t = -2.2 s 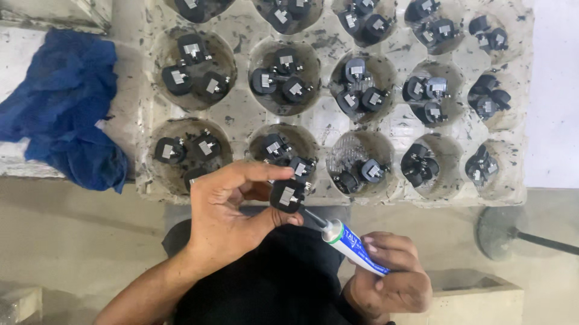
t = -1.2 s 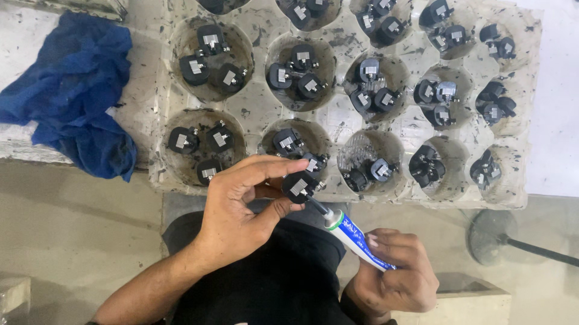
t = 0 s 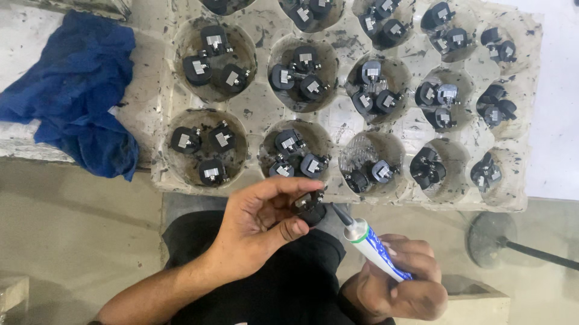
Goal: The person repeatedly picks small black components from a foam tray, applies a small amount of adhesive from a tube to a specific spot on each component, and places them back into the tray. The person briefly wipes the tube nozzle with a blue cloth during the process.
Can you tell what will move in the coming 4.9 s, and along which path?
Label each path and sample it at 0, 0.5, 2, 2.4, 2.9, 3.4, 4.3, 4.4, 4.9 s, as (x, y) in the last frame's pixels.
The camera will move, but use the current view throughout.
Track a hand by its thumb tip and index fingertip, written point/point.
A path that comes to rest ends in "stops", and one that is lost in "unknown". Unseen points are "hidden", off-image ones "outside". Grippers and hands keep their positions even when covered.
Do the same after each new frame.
blue and white adhesive tube: (373, 250) (362, 245) (445, 255) (445, 251) (453, 260) (398, 253) (389, 245) stops
small black component: (309, 208) (309, 209) hidden hidden hidden (364, 148) stops
small black component: (356, 181) (356, 181) (356, 181) (345, 189) (329, 198) (310, 209) (317, 211) (317, 211) (317, 218)
left hand: (306, 224)/(314, 186) (302, 224)/(313, 191) (362, 147)/(373, 142) (372, 174)/(377, 157) (394, 179)/(391, 161) (322, 226)/(300, 200) (321, 220)/(326, 197) (320, 219)/(325, 196) (320, 226)/(327, 206)
right hand: (383, 252)/(406, 280) (371, 244)/(390, 275) (449, 263)/(463, 291) (449, 258)/(459, 284) (449, 268)/(456, 285) (401, 250)/(423, 275) (391, 242)/(411, 268) stops

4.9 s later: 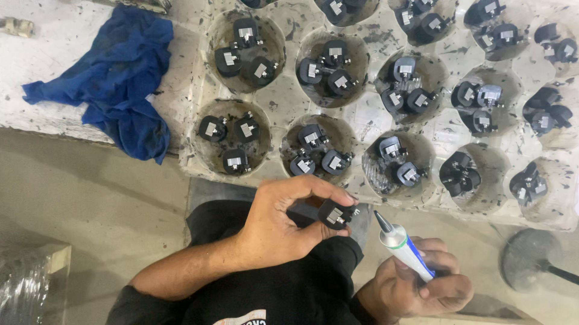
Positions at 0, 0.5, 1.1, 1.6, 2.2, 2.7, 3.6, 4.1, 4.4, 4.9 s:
blue and white adhesive tube: (406, 252) (404, 253) (404, 255) (403, 254) (385, 257) (384, 254) (379, 253) (379, 254) (379, 255) (398, 263)
small black component: (335, 215) (335, 216) (338, 218) (339, 218) (328, 196) (333, 198) (331, 193) (330, 192) (330, 194) (338, 205)
left hand: (337, 223)/(346, 203) (339, 225)/(347, 203) (335, 225)/(347, 204) (340, 226)/(349, 205) (329, 206)/(339, 175) (332, 211)/(344, 177) (328, 208)/(343, 172) (327, 208)/(342, 170) (327, 211)/(340, 173) (337, 230)/(344, 185)
right hand: (409, 248)/(429, 278) (414, 245)/(431, 276) (409, 248)/(431, 278) (406, 249)/(429, 277) (399, 257)/(425, 282) (390, 259)/(418, 287) (392, 255)/(409, 289) (398, 259)/(410, 292) (391, 265)/(413, 297) (412, 261)/(429, 297)

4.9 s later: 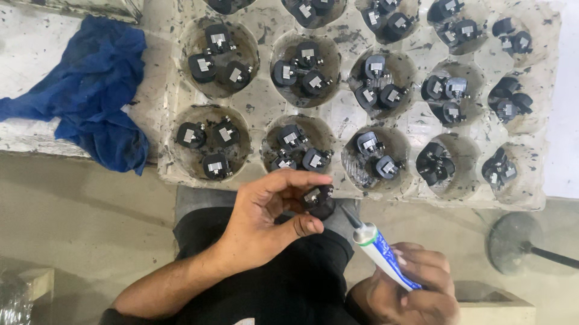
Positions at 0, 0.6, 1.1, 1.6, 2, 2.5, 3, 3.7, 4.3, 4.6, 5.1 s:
blue and white adhesive tube: (382, 254) (373, 246) (378, 246) (495, 269) (489, 267) (365, 237) (267, 218) (216, 185) (211, 189) (206, 195) (178, 191)
blue cloth: (90, 93) (90, 93) (90, 93) (90, 93) (90, 93) (90, 93) (92, 114) (121, 152) (134, 173) (144, 179) (114, 188)
small black component: (318, 201) (321, 207) (320, 204) (373, 167) (364, 171) (358, 172) stops
left hand: (319, 225)/(323, 181) (319, 228)/(328, 190) (315, 218)/(329, 189) (380, 186)/(369, 155) (376, 193)/(350, 167) (122, 99)/(109, 71) (69, 73)/(97, 44) (81, 169)/(47, 142) (126, 188)/(124, 165) (146, 182)/(148, 157) (108, 189)/(108, 182)
right hand: (395, 250)/(412, 284) (388, 244)/(400, 279) (393, 253)/(412, 280) (493, 279)/(511, 310) (489, 279)/(498, 308) (369, 243)/(399, 267) (274, 228)/(304, 249) (223, 196)/(261, 213) (222, 198)/(259, 203) (218, 203)/(255, 205) (229, 213)/(257, 173)

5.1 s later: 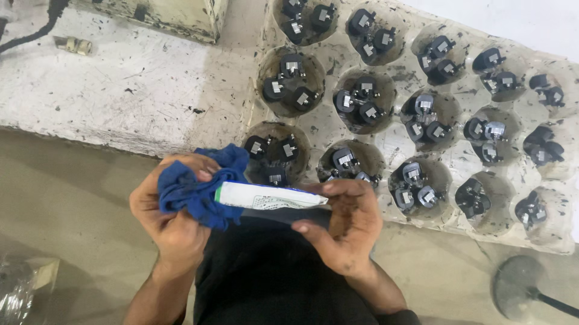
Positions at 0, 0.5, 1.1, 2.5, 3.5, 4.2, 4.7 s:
blue and white adhesive tube: (261, 197) (276, 196) (276, 192) (263, 195) (260, 199) (258, 200) (249, 208)
blue cloth: (201, 188) (216, 203) (211, 173) (205, 166) (207, 172) (204, 169) (189, 169)
left hand: (201, 188)/(206, 182) (224, 224)/(216, 191) (199, 178)/(219, 161) (201, 158)/(214, 145) (193, 173)/(216, 159) (203, 163)/(210, 149) (192, 153)/(195, 134)
right hand: (300, 222)/(330, 189) (327, 197)/(360, 182) (315, 214)/(306, 206) (290, 208)/(301, 215) (275, 207)/(282, 215) (270, 226)/(261, 227) (273, 253)/(270, 220)

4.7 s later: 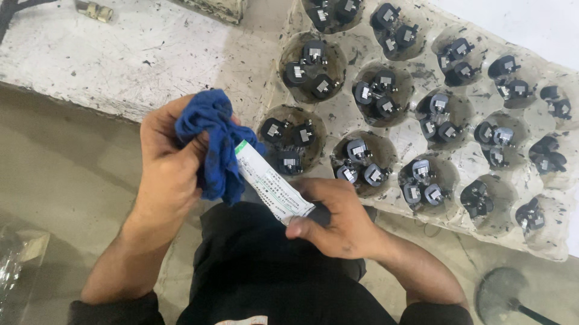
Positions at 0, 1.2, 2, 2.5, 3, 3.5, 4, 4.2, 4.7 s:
blue and white adhesive tube: (269, 184) (266, 191) (305, 203) (301, 201) (300, 188) (292, 195) (315, 193) (404, 215) (481, 280)
blue cloth: (214, 140) (228, 132) (263, 138) (215, 137) (183, 185) (131, 195) (117, 186) (143, 110) (159, 90)
left hand: (218, 124)/(222, 106) (236, 122)/(247, 103) (285, 127)/(297, 122) (253, 137)/(258, 106) (259, 190)/(248, 162) (213, 201)/(204, 168) (223, 167)/(213, 141) (257, 131)/(246, 96) (492, 166)/(524, 153)
right hand: (289, 230)/(286, 199) (284, 230)/(263, 232) (303, 249)/(297, 247) (305, 272)/(312, 225) (313, 205)/(319, 174) (319, 216)/(317, 204) (339, 207)/(349, 187) (425, 226)/(425, 205) (501, 298)/(498, 279)

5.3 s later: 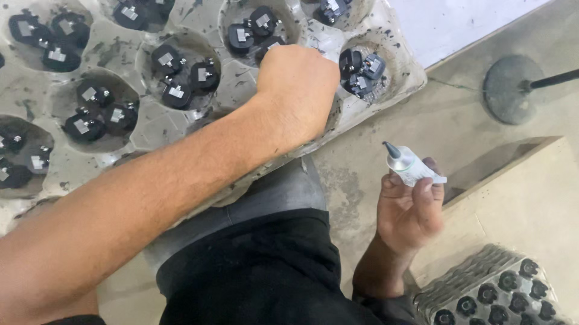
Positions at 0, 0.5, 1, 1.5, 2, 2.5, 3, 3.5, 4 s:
blue and white adhesive tube: (412, 168) (389, 170) (289, 217) (257, 220) (256, 216) (259, 218) (277, 227) (256, 225) (260, 229)
small black component: (284, 119) (264, 133) (168, 212) (162, 220) (174, 217) (164, 225) (145, 223) (139, 225) (148, 221)
left hand: (306, 107)/(312, 98) (261, 156)/(260, 122) (179, 232)/(158, 192) (157, 240)/(168, 194) (169, 229)/(173, 196) (141, 248)/(171, 202) (160, 226)/(127, 205) (153, 228)/(116, 206) (164, 224)/(130, 200)
right hand: (431, 182)/(429, 164) (400, 194)/(410, 168) (303, 228)/(331, 213) (268, 234)/(292, 216) (268, 227)/(291, 217) (273, 228)/(294, 222) (291, 244)/(321, 223) (270, 232)/(288, 230) (272, 230)/(288, 234)

